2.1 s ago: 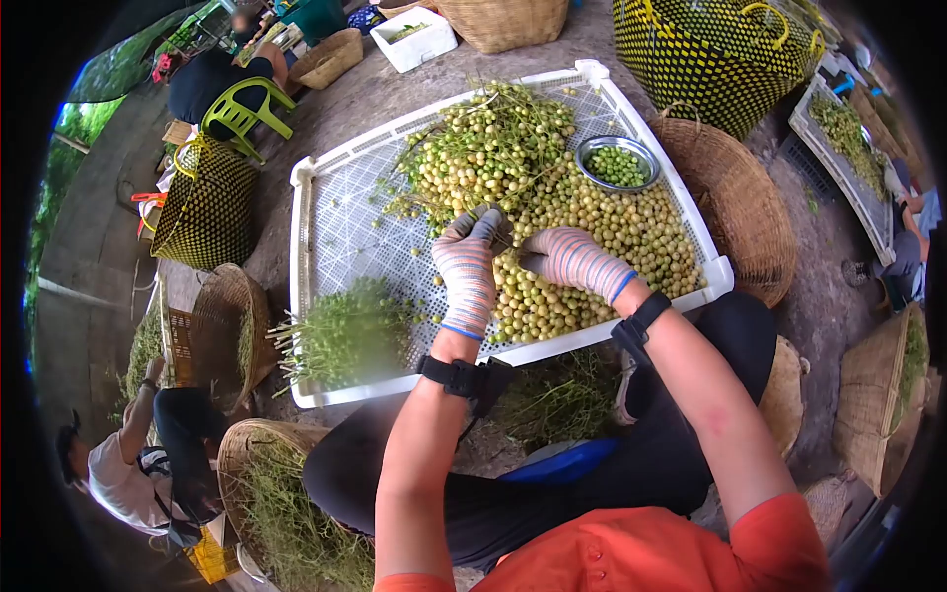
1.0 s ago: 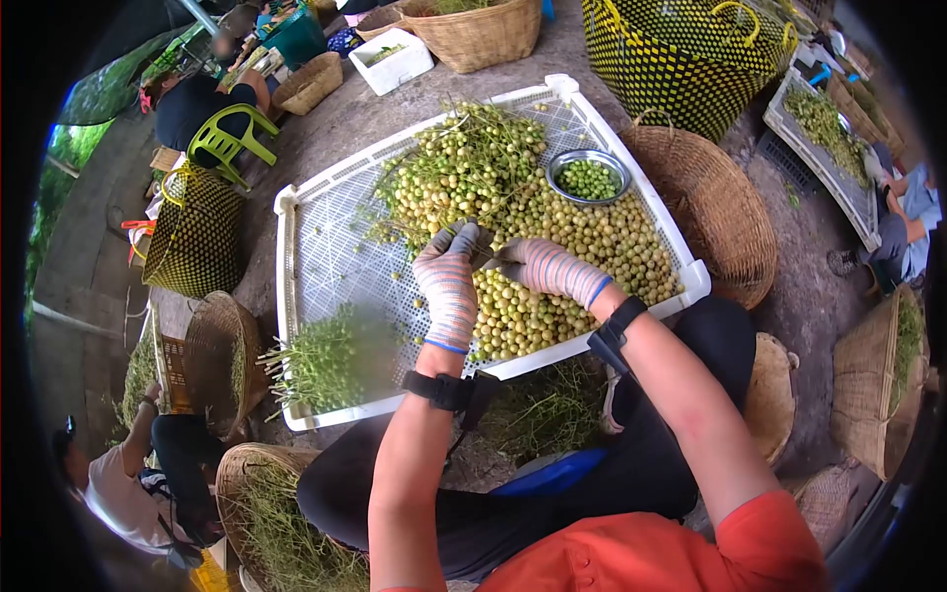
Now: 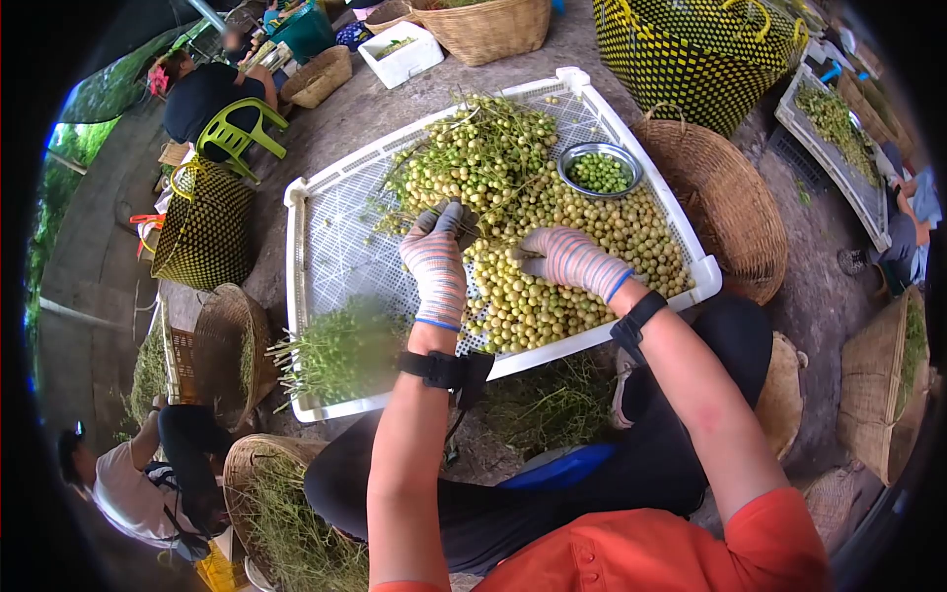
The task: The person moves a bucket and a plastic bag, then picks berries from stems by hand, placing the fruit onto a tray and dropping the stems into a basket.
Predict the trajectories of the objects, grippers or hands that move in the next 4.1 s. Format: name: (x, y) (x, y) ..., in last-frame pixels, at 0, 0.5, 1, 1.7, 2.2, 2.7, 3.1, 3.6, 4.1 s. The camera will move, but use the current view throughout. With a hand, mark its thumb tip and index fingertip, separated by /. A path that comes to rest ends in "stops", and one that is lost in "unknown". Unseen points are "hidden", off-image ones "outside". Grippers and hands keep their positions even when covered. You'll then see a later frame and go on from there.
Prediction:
small thin berry sprig: (468, 228) (447, 214) (476, 229) (456, 228) (442, 273) hidden hidden hidden hidden
short berry twig: hidden hidden hidden hidden hidden (480, 218) (480, 238) (483, 259) (475, 267)
left hand: (450, 204)/(452, 202) (431, 193)/(435, 193) (453, 198)/(453, 197) (432, 201)/(434, 200) (444, 269)/(448, 265) (486, 233)/(473, 210) (469, 219)/(473, 219) (472, 245)/(476, 247) (466, 251)/(472, 254)
right hand: (522, 269)/(530, 256) (542, 262)/(547, 232) (498, 260)/(515, 257) (521, 261)/(518, 265) (556, 248)/(562, 223) (486, 197)/(489, 194) (489, 260)/(488, 240) (489, 280)/(504, 244) (503, 259)/(508, 237)

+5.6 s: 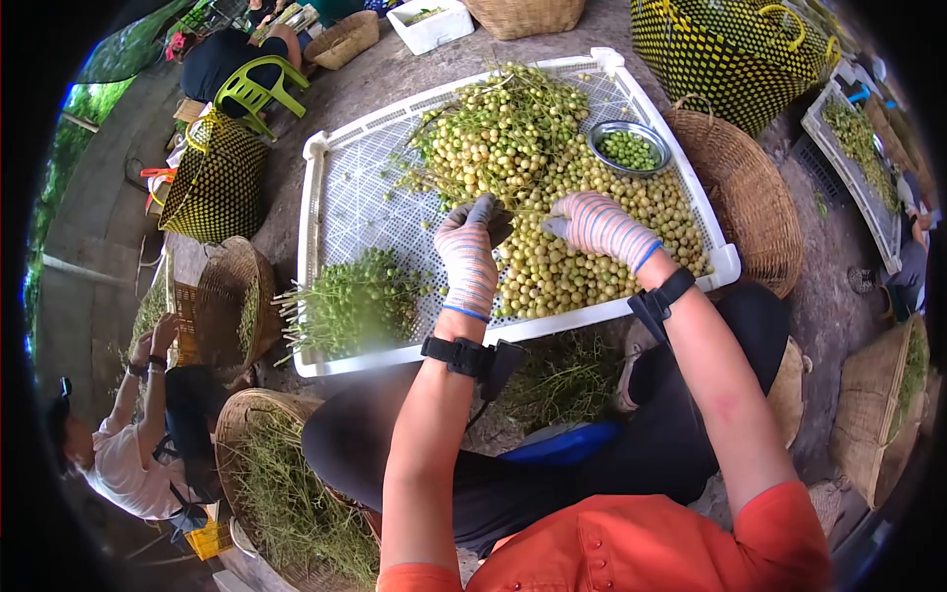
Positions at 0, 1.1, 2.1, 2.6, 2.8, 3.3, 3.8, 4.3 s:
round wicker basket of stripped stems: (296, 488) (296, 488) (296, 488) (296, 488) (296, 488) (321, 499) (324, 510) (344, 542)
short berry twig: (518, 213) (432, 240) hidden hidden hidden hidden hidden hidden
left hand: (483, 198)/(487, 199) (418, 226)/(424, 227) (492, 298)/(489, 281) (373, 341)/(355, 315) (249, 509)/(228, 503) outside outside outside
right hand: (548, 226)/(558, 223) (548, 222)/(565, 213) (528, 298)/(534, 289) (520, 278)/(521, 277) (515, 260)/(515, 258) (490, 240)/(490, 236) (499, 220)/(499, 217) (514, 206)/(514, 202)

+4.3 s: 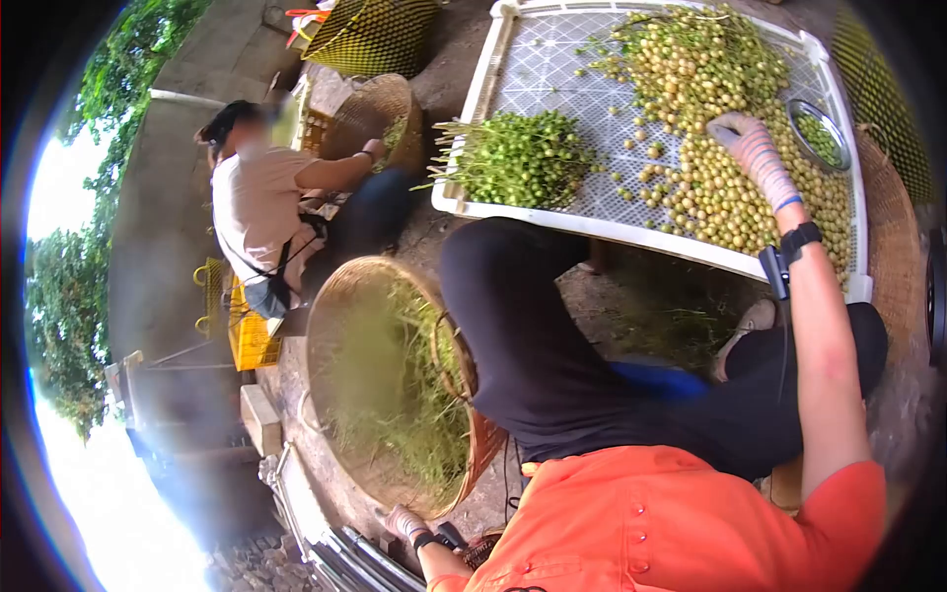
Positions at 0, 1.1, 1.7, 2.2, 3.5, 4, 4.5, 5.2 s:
round wicker basket of stripped stems: (397, 388) (352, 333) stops
left hand: (397, 508)/(371, 506) (341, 476)/(331, 471) (537, 194)/(542, 144) (671, 215)/(670, 188) (663, 210)/(658, 197) (638, 199)/(639, 177) (670, 181)/(674, 170) (641, 18)/outside
right hand: (710, 129)/(710, 127) (691, 220)/(695, 218) (707, 229)/(711, 227) (686, 218)/(693, 213) (689, 238)/(694, 242) (684, 212)/(681, 210) (688, 174)/(688, 184) (685, 245)/(685, 233)

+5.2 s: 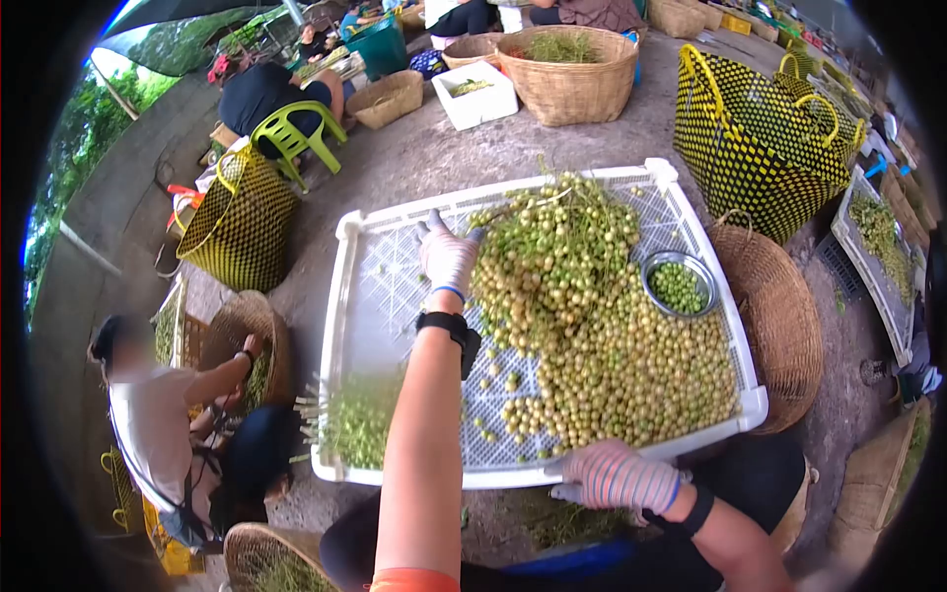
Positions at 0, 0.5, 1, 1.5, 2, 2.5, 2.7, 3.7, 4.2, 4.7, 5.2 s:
branching stem of yellow berries: (511, 274) (519, 272) (492, 311) (535, 322) (574, 391) (568, 388) (575, 393) (568, 391) (567, 393) (563, 393) (571, 398)
left hand: (479, 235)/(428, 216) (496, 238)/(489, 248) (433, 317)/(436, 306) (470, 363)/(497, 341) (562, 436)/(571, 419) (567, 426)/(561, 413) (574, 428)/(577, 438) (559, 416)/(549, 430) (564, 420)/(553, 436) (566, 420)/(555, 436) (576, 424)/(564, 442)
right hand: (557, 494)/(556, 475) (557, 491)/(559, 476) (555, 487)/(560, 475) (637, 366)/(634, 330) (615, 408)/(597, 384) (615, 380)/(603, 366) (618, 376)/(612, 353) (596, 406)/(602, 390) (577, 416)/(564, 373) (572, 404)/(575, 387) (576, 418)/(561, 386)

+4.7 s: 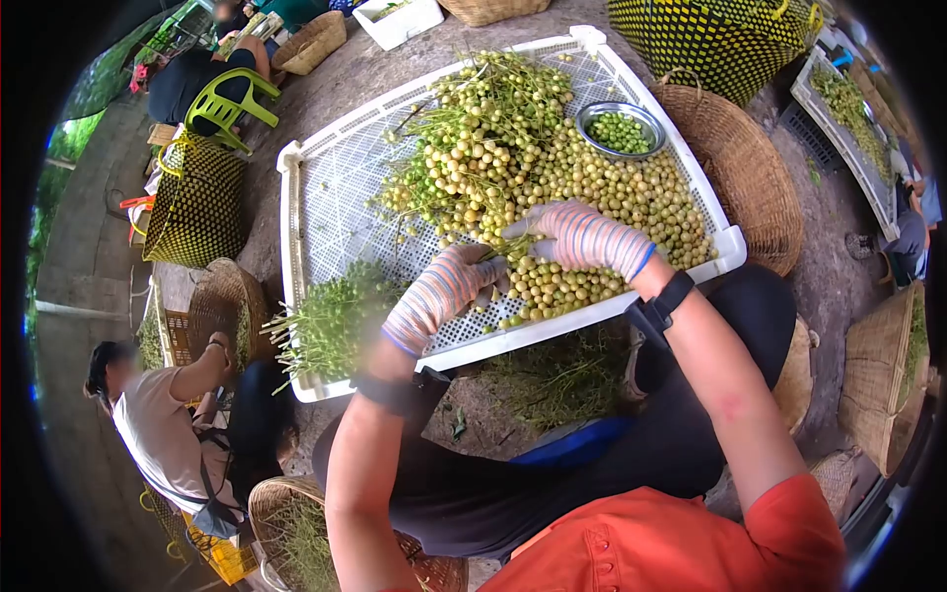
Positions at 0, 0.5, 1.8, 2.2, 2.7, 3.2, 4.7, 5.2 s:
branching stem of yellow berries: (511, 246) (518, 247) (515, 227) (509, 210) (502, 199) (481, 188) (425, 143) (594, 400)
left hand: (509, 262)/(504, 285) (518, 263)/(513, 288) (498, 246)/(499, 270) (500, 241)/(500, 267) (489, 231)/(492, 263) (478, 219)/(490, 249) (406, 180)/(427, 200) (553, 450)/(570, 409)
right hand: (520, 254)/(523, 239) (526, 266)/(504, 236) (551, 229)/(576, 223) (548, 232)/(538, 179) (559, 222)/(559, 178) (543, 225)/(537, 191) (521, 219)/(513, 235) (620, 124)/(636, 107)

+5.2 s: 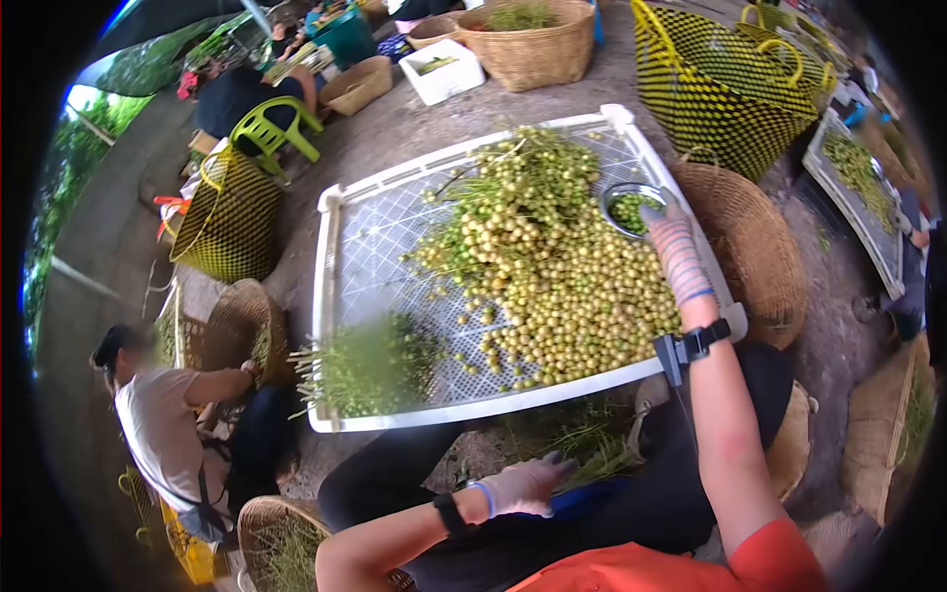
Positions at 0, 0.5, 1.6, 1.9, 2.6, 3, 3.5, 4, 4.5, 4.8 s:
sprig of green berries: (441, 252) (447, 242) (357, 348) (361, 349) (368, 345) hidden hidden hidden hidden hidden
left hand: (552, 502)/(571, 465) (433, 252)/(430, 253) (316, 331)/(318, 333) (324, 355)/(303, 368) (341, 352)/(341, 341) (347, 349)/(348, 338) (354, 358)/(358, 353) (343, 358)/(349, 351) (351, 358)/(358, 352) (345, 348)/(349, 345)
right hand: (639, 206)/(655, 189) (611, 218)/(601, 214) (563, 257)/(558, 256) (565, 266)/(562, 263) (465, 327)/(455, 314) (376, 339)/(362, 324) (383, 352)/(383, 345) (386, 352)/(387, 340) (413, 351)/(430, 339) (434, 350)/(452, 336)

